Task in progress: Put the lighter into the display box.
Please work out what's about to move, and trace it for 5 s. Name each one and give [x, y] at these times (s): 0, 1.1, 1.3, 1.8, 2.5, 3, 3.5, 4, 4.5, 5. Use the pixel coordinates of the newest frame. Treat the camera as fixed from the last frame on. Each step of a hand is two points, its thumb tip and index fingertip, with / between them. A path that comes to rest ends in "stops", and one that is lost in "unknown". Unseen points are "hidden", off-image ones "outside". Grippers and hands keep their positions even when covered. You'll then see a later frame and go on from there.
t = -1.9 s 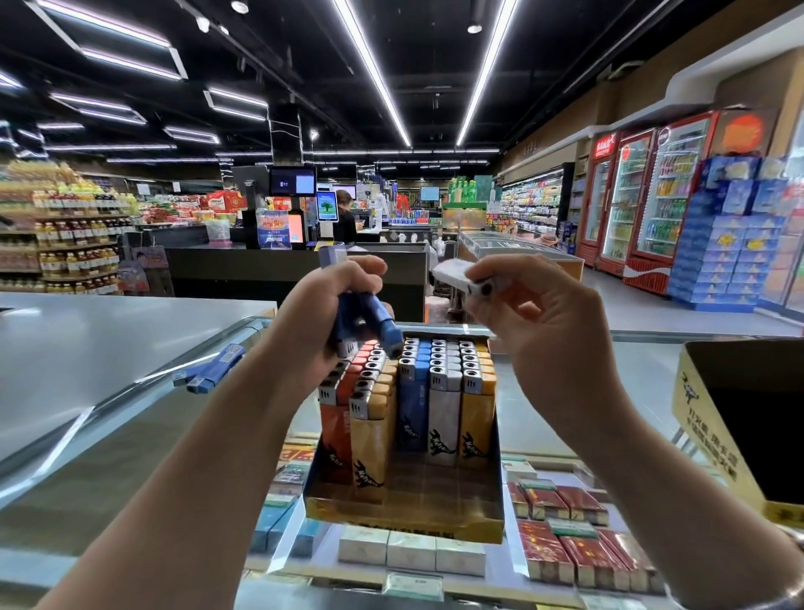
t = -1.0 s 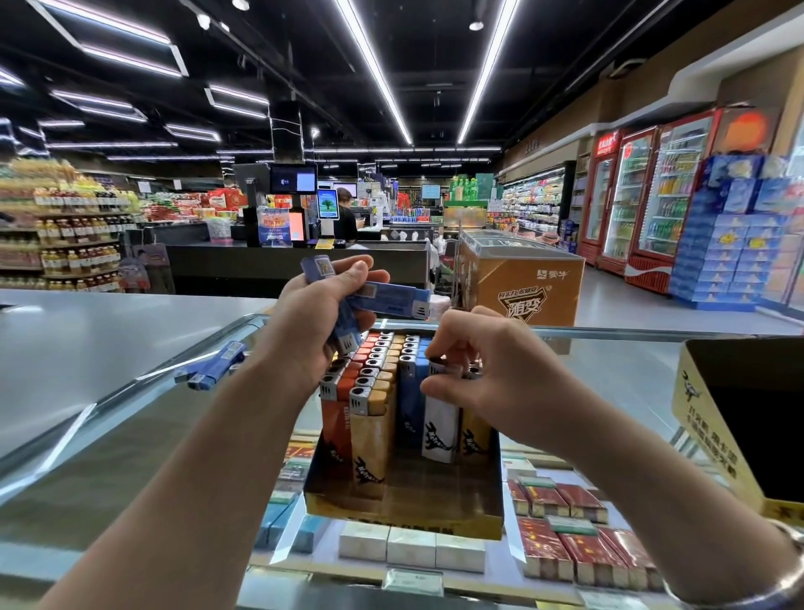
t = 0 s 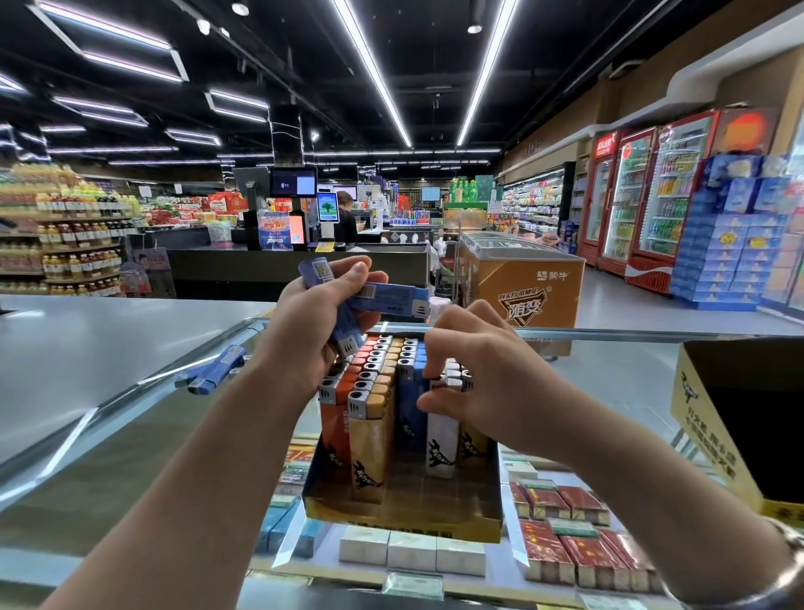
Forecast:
blue lighter: [389, 299] [429, 332] [427, 343] [411, 394] [409, 415] [409, 413] [409, 413] [409, 413] hidden hidden
blue lighter: [333, 307] [345, 301] [359, 316] [362, 316] [362, 316] [320, 276] [386, 296] [441, 308] [406, 410] [406, 425]
left hand: [360, 266]/[368, 263] [370, 302]/[377, 312] [385, 325]/[386, 335] [388, 331]/[389, 335] [387, 326]/[386, 336] [336, 229]/[338, 262] [417, 281]/[408, 291] [393, 349]/[400, 325] [389, 362]/[407, 347] [345, 321]/[357, 317]
right hand: [405, 408]/[424, 383] [440, 308]/[445, 282] [425, 322]/[441, 297] [402, 365]/[405, 348] [398, 390]/[399, 376] [413, 338]/[408, 304] [420, 338]/[416, 299] [456, 287]/[458, 282] [398, 372]/[388, 353] [393, 384]/[394, 382]

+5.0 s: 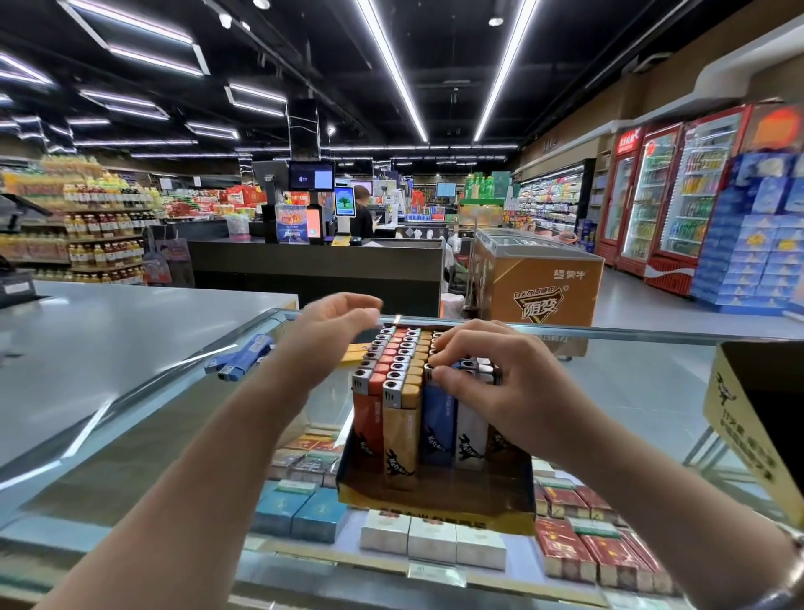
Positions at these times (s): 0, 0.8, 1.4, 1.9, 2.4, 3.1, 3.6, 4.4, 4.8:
yellow lighter: hidden [323, 344] [323, 344] [323, 344] [319, 347] [422, 247] [439, 244] [502, 353] [506, 405]
white lighter: hidden [305, 359] hidden hidden hidden [389, 310] [404, 319] [391, 315] [409, 324]
blue lighter: [246, 357] [277, 335] [318, 347] [318, 330] [305, 330] [371, 252] [375, 260] [369, 282] [374, 290]
left hand: [375, 313]/[386, 309] [269, 351]/[264, 341] [303, 356]/[302, 347] [317, 336]/[308, 326] [325, 356]/[306, 354] [433, 266]/[433, 263] [450, 275]/[466, 266] [415, 256]/[418, 278] [422, 272]/[416, 277]
right hand: [426, 375]/[426, 373] [427, 371]/[424, 376] [425, 369]/[422, 373] [429, 368]/[424, 371] [426, 372]/[423, 374] [432, 346]/[420, 298] [446, 317]/[437, 305] [523, 320]/[513, 310] [488, 378]/[479, 365]

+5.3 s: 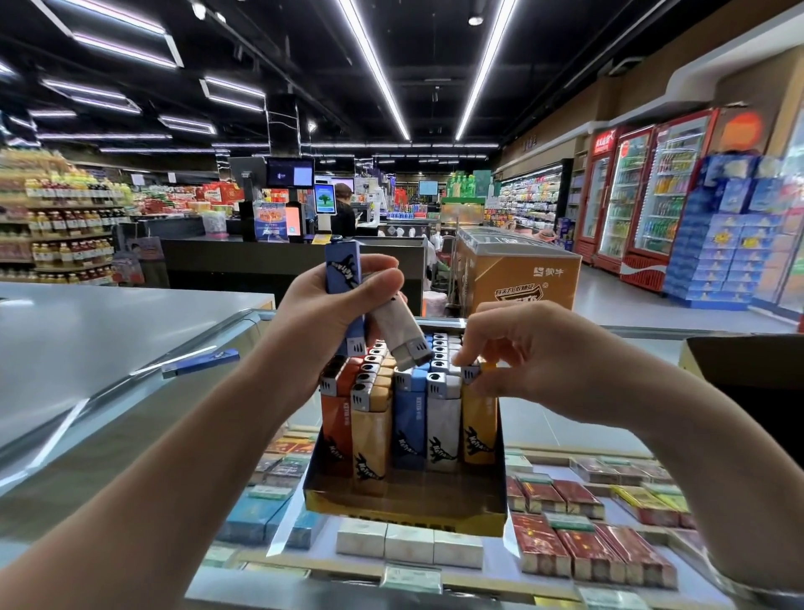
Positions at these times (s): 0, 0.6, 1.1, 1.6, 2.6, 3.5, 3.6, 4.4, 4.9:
yellow lighter: [479, 415] [482, 426] [476, 435] stops
white lighter: [398, 327] [418, 304] [430, 314] [459, 327] [446, 431] [441, 437] stops
blue lighter: [345, 294] [350, 300] [357, 305] [344, 300] [363, 309] [439, 294] [455, 291] [420, 359] [411, 394]
left hand: [396, 283]/[398, 268] [395, 282]/[378, 282] [411, 296]/[385, 295] [384, 260]/[384, 281] [377, 247]/[392, 285] [405, 291]/[413, 281] [419, 302]/[427, 295] [394, 343]/[414, 339] [395, 342]/[416, 341]
right hand: [457, 394]/[455, 380] [472, 407]/[473, 388] [458, 342]/[479, 304] [489, 291]/[487, 281] [427, 397]/[418, 389] [460, 303]/[479, 268] [481, 291]/[499, 262] [419, 325]/[427, 300] [399, 361]/[402, 350]

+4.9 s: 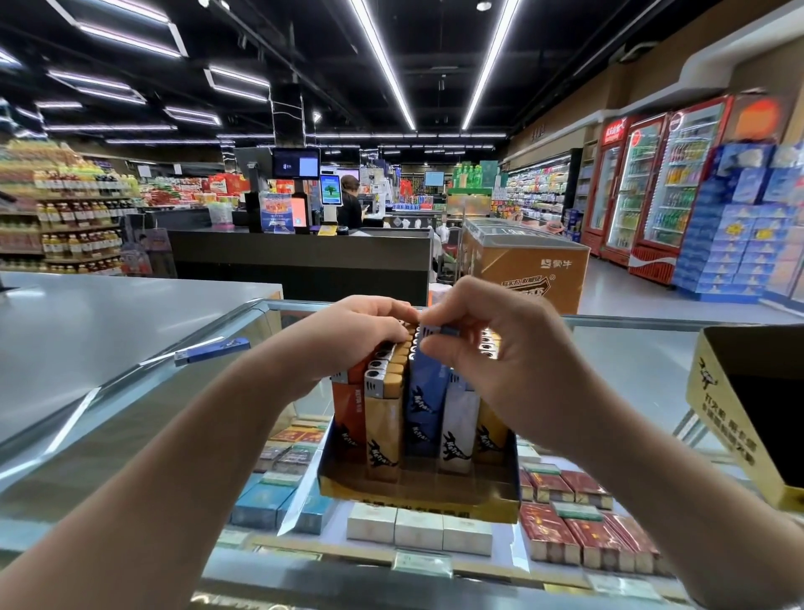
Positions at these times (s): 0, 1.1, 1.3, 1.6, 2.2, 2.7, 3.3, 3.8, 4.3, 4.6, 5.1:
blue lighter: [428, 380] [435, 415] stops
blue lighter: [212, 351] [184, 349] [232, 346] [276, 335] [311, 343] [344, 350] [342, 347] [287, 270] [345, 229] [316, 231] [298, 225]
yellow lighter: hidden [331, 341] [331, 341] [331, 341] hidden hidden hidden [322, 324] [403, 291] [463, 258] [512, 383]
yellow lighter: hidden [332, 353] [332, 353] [332, 353] hidden hidden [327, 361] [285, 333] [349, 301] [340, 315] [339, 296]
left hand: [407, 331]/[428, 330] [237, 350]/[242, 332] [224, 361]/[218, 348] [272, 340]/[264, 342] [372, 358]/[357, 330] [354, 360]/[339, 339] [332, 367]/[325, 365] [339, 297]/[330, 299] [412, 262]/[394, 267] [373, 249]/[370, 257] [346, 236]/[349, 250]
right hand: [414, 349]/[417, 337] [419, 371]/[425, 366] [419, 369]/[425, 367] [419, 368]/[422, 365] [421, 369]/[424, 365] [429, 371]/[446, 371] [445, 368]/[460, 366] [437, 347]/[452, 364] [414, 343]/[395, 309] [499, 284]/[486, 272] [503, 351]/[485, 338]

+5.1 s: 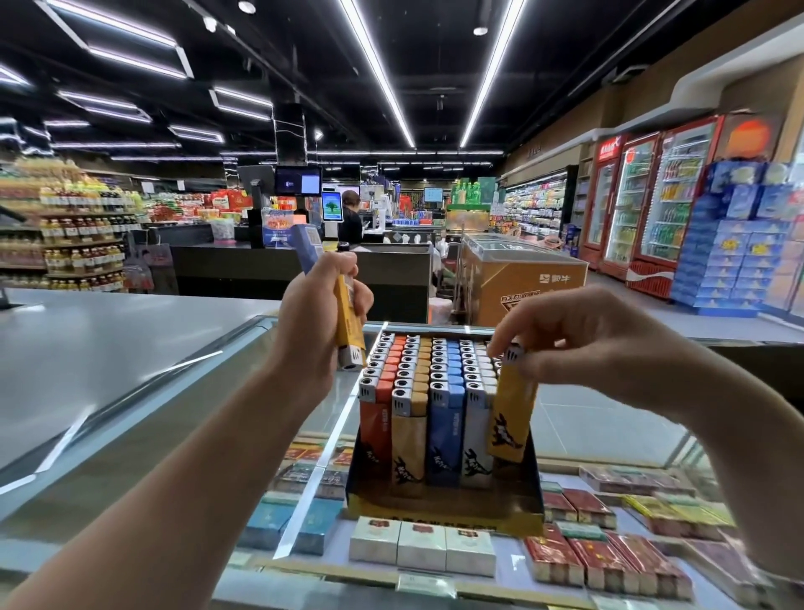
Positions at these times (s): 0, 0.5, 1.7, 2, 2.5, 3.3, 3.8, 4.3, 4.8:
blue lighter: [308, 252] [349, 272] [402, 285] [409, 278] [400, 274] [408, 282] [429, 306] [461, 362] [446, 438]
yellow lighter: [513, 405] [518, 434] [520, 439] [520, 439] hidden hidden hidden hidden hidden
yellow lighter: [348, 321] [428, 300] [504, 327] [519, 389] [519, 439] [440, 434] stops
left hand: [352, 259]/[355, 273] [397, 287]/[405, 278] [440, 294]/[429, 314] [438, 279]/[422, 287] [413, 305]/[407, 283] [421, 285]/[436, 279] [439, 286]/[420, 252] [428, 315]/[438, 319] [425, 345]/[438, 332]
right hand: [504, 371]/[486, 359] [503, 410]/[495, 400] [527, 299]/[519, 291] [501, 379]/[505, 340] [476, 420]/[506, 384] [479, 335]/[499, 328] [449, 344]/[439, 315] [464, 335]/[454, 313] [429, 408]/[436, 391]

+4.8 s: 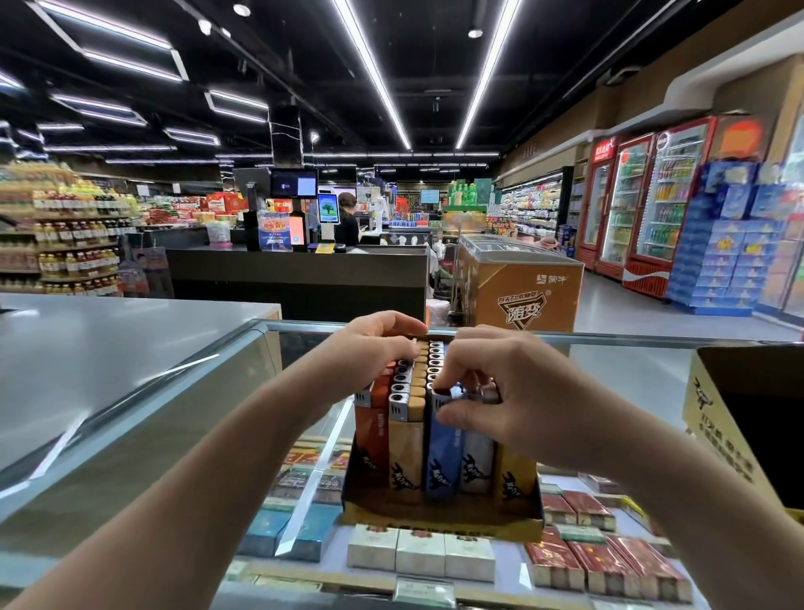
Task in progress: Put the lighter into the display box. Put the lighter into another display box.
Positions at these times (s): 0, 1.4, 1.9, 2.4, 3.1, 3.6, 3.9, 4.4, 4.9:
blue lighter: [443, 444] [368, 433] stops
display box of lighters: [442, 452] [388, 431] [363, 424] [348, 415] stops
empty yellow display box: [756, 424] [756, 424] [756, 424] outside [721, 396] [599, 424] [610, 428] stops
left hand: [422, 348]/[435, 335] [352, 355]/[354, 370] [317, 343]/[307, 328] [649, 463]/[662, 416] [686, 413]/[666, 369] [539, 415]/[515, 355] [549, 424]/[527, 357] stops
right hand: [427, 413]/[434, 396] [473, 476]/[449, 349] [448, 441]/[438, 341] [669, 345]/[664, 337] [793, 387]/[770, 320] [655, 410]/[641, 344] [741, 422]/[720, 383] outside outside/[797, 441]

